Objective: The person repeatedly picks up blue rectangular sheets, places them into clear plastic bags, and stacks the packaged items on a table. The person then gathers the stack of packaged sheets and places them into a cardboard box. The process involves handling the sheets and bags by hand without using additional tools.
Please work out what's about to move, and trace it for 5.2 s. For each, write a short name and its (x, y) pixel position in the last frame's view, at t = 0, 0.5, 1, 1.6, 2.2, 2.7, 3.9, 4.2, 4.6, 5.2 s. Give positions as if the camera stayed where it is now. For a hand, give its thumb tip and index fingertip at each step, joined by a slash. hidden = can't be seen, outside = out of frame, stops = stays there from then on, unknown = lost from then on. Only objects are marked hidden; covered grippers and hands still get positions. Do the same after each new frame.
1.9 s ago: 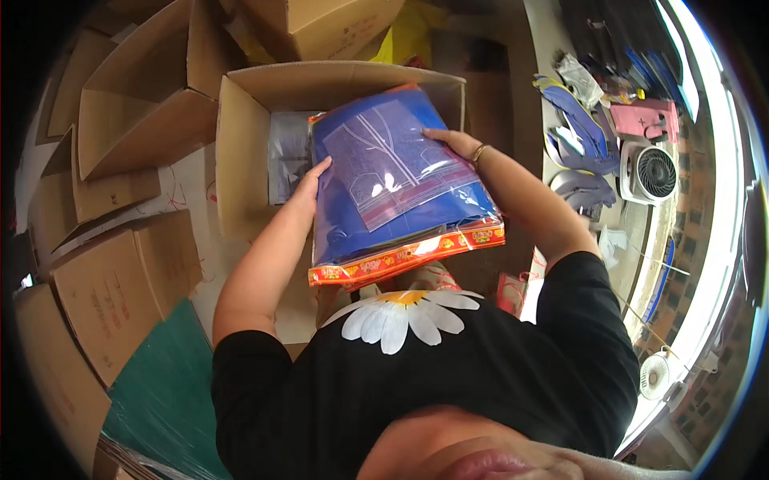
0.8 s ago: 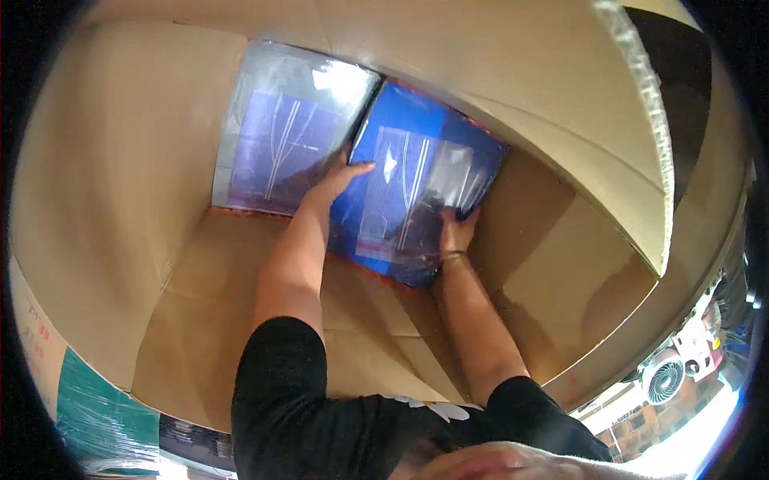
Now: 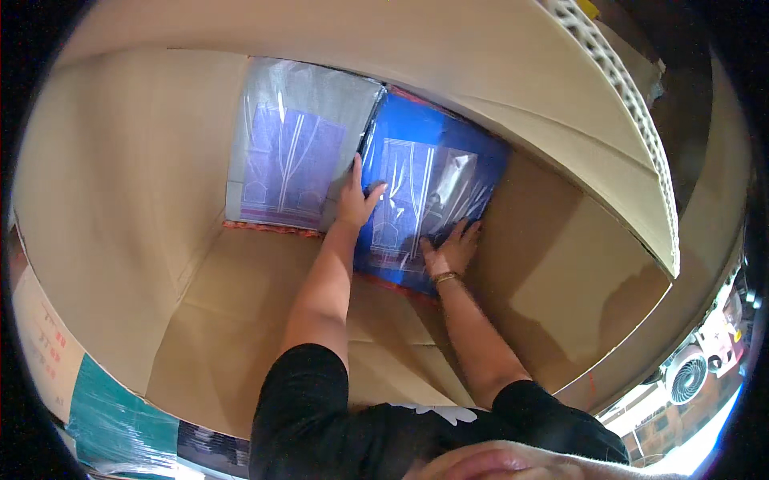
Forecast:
stack of bagged blue paper garments: (427, 190) (418, 178) (405, 179) (407, 183) (407, 183) (407, 183) hidden hidden hidden hidden
left hand: (386, 185)/(356, 156) (392, 239)/(400, 199) (375, 259)/(393, 231) (399, 351)/(413, 308) (440, 269)/(435, 250) (522, 314)/(528, 300) (385, 367)/(404, 360) (416, 358)/(429, 351) (436, 353)/(446, 346) (471, 382)/(479, 380)
right hand: (425, 241)/(469, 220) (401, 234)/(447, 218) (392, 265)/(403, 262) (472, 441)/(466, 450) (402, 411)/(423, 398) (436, 399)/(440, 390) (365, 374)/(356, 368) (355, 377)/(345, 373) (395, 386)/(387, 383) (371, 409)/(373, 401)

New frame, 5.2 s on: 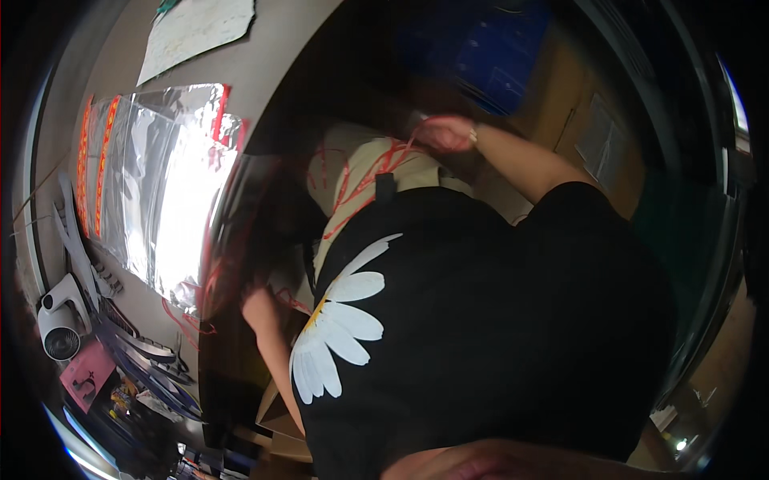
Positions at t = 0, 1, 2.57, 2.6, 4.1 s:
blue shirt-print sheet: (475, 50) (490, 43) hidden hidden (336, 37)
clear plastic bag with orange header: (168, 192) (168, 192) (164, 167) (161, 166) (148, 233)
left hand: (271, 292)/(258, 271) (343, 182)/(349, 132) (144, 168)/(118, 168) (140, 167)/(114, 168) (202, 309)/(193, 285)
right hand: (426, 120)/(415, 128) (518, 48)/(516, 49) outside outside (203, 3)/(205, 25)

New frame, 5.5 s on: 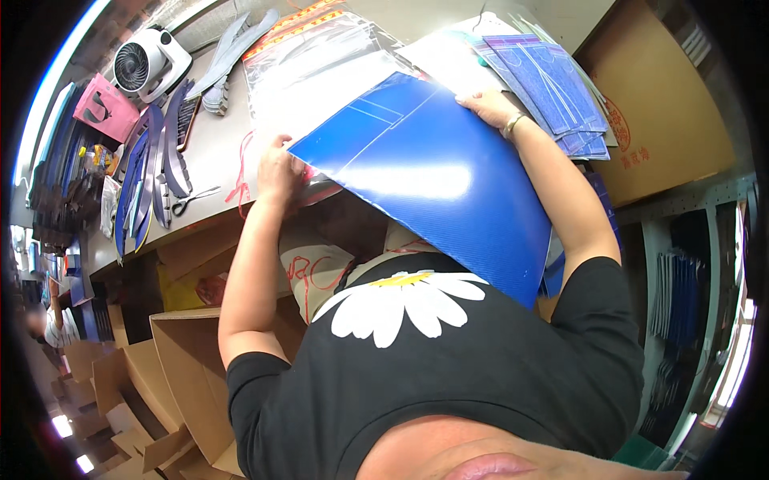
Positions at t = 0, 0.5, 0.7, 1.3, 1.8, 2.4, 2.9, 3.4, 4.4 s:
blue shirt-print sheet: (439, 180) (386, 159) (374, 155) (359, 138) (355, 131) (365, 123) (374, 175) (368, 140) (359, 89)
clear plastic bag with orange header: (330, 84) (311, 89) (302, 90) (295, 93) (294, 82) (305, 62) (336, 74) (346, 108) (335, 105)
left hand: (300, 152)/(301, 145) (293, 148)/(304, 139) (286, 146)/(288, 130) (270, 141)/(236, 123) (287, 139)/(247, 126) (277, 109)/(284, 103) (279, 118)/(289, 115) (276, 175)/(296, 175) (291, 174)/(283, 161)
right hand: (456, 98)/(462, 107) (350, 205)/(320, 151) (344, 181)/(306, 155) (326, 163)/(305, 144) (321, 156)/(300, 133) (324, 163)/(320, 127) (417, 66)/(411, 70) (430, 125)/(417, 132) (536, 116)/(543, 116)

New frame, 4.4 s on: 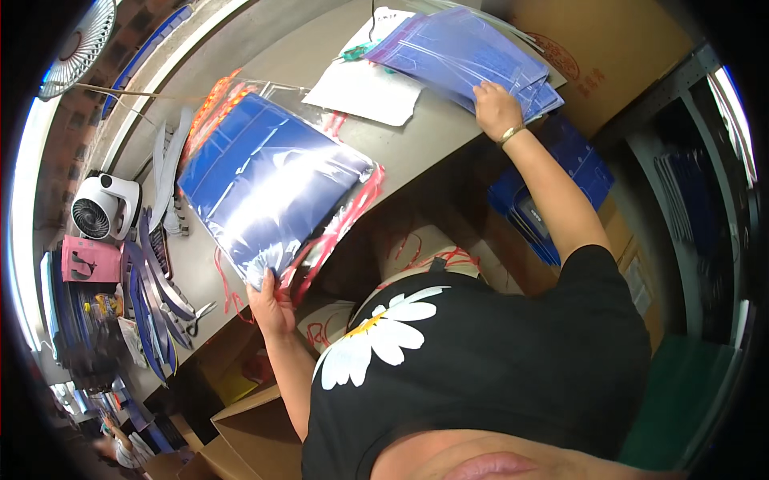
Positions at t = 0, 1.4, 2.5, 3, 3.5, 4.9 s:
blue shirt-print sheet: (274, 186) (266, 200) (266, 200) (266, 200) (266, 200) (273, 264)
clear plastic bag with orange header: (274, 186) (261, 184) (280, 182) (281, 182) (291, 200) (298, 230)
jeans-print paper sheet: (463, 58) (393, 188) (257, 157) (257, 157) (257, 157) (278, 209)
red peel-off strip: (342, 226) (309, 257) (354, 209) (379, 239) hidden hidden
left hand: (266, 269)/(256, 258) (275, 204)/(275, 202) (325, 233)/(303, 201) (326, 235)/(306, 200) (295, 301)/(296, 273) (302, 311)/(262, 291)
right hand: (472, 97)/(480, 92) (479, 216)/(462, 217) (391, 149)/(390, 148) (436, 254)/(436, 248) (455, 217)/(457, 215) (404, 181)/(398, 177)

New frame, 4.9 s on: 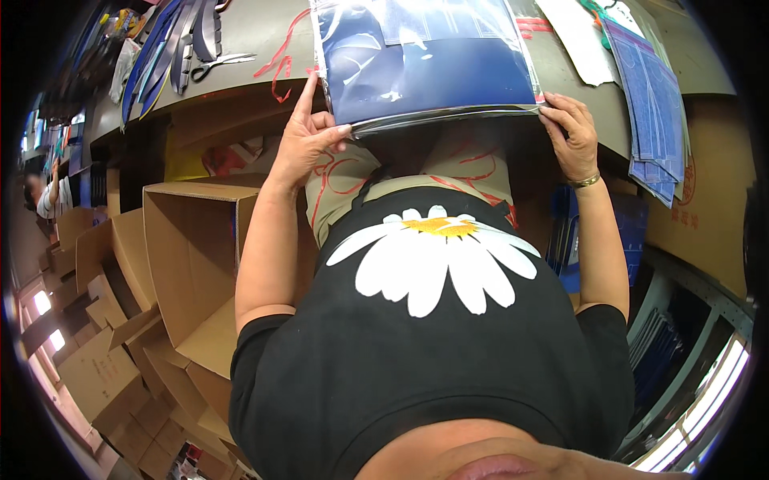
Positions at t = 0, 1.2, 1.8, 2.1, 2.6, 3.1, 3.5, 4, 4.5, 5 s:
blue shirt-print sheet: (423, 50) (421, 53) (432, 32) (420, 12) outside (155, 48) (189, 35) (195, 35) stops
clear plastic bag with orange header: (423, 54) (422, 56) (424, 34) (416, 13) outside (157, 44) (191, 30) stops
jeans-print paper sheet: (439, 19) (437, 22) (440, 2) outside hidden hidden hidden hidden hidden hidden
blue shirt-print sheet: (601, 240) (601, 240) (601, 240) (601, 240) (601, 240) (619, 238) (612, 240) (608, 242) (617, 106) (679, 197)
left hand: (348, 129)/(317, 80) (314, 153)/(272, 119) (323, 113)/(326, 109) (330, 103)/(303, 64) (269, 35)/(262, 18) (134, 120)/(131, 122) (179, 80)/(176, 93) (501, 180)/(529, 145) (436, 93)/(430, 59) (429, 65)/(426, 46)
right hand: (546, 116)/(548, 109) (535, 116)/(530, 101) (534, 91)/(536, 94) (546, 54)/(537, 47) outside (577, 218)/(599, 222) (557, 243)/(564, 240) (650, 351)/(642, 307) (696, 170)/(697, 146) (649, 91)/(631, 86)

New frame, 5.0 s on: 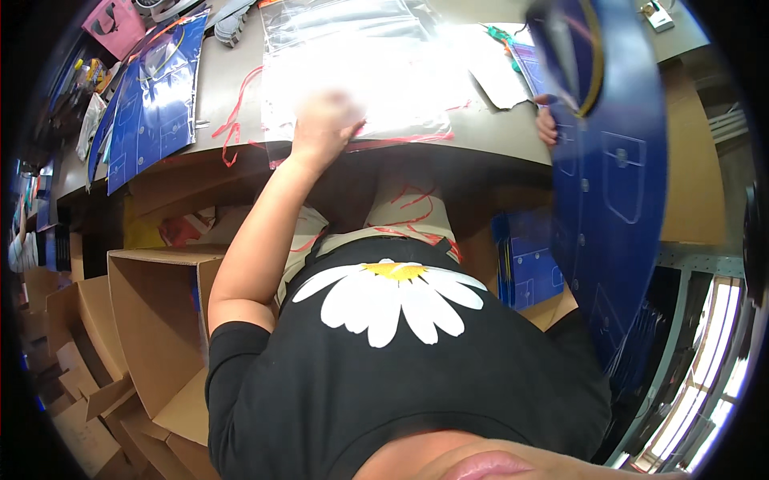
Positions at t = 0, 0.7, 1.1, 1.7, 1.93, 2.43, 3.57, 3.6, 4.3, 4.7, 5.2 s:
blue shirt-print sheet: (607, 180) (424, 227) (435, 206) (444, 152) (446, 134) (426, 102) (381, 143) (383, 143) (387, 126) (397, 113) (393, 51)
clear plastic bag with orange header: (354, 72) (352, 51) (355, 47) (344, 38) (334, 38) (324, 46) (362, 31) (362, 32) (374, 90) (384, 110) (364, 60)
left hand: (359, 121)/(355, 104) (343, 101)/(341, 90) (343, 86)/(336, 82) (308, 95)/(317, 95) (300, 97)/(302, 78) (290, 94)/(261, 63) (288, 88)/(299, 86) (289, 94)/(299, 91) (277, 185)/(306, 192) (307, 220)/(305, 198) (322, 102)/(283, 62)
right hand: (559, 97)/(542, 98) (431, 126)/(432, 133) (456, 112)/(462, 114) (423, 90)/(432, 64) (353, 141)/(332, 93) (349, 124)/(329, 100) (452, 69)/(440, 67) (453, 77)/(442, 74) (454, 165)/(438, 167) (465, 222)/(453, 219) (548, 135)/(560, 136)

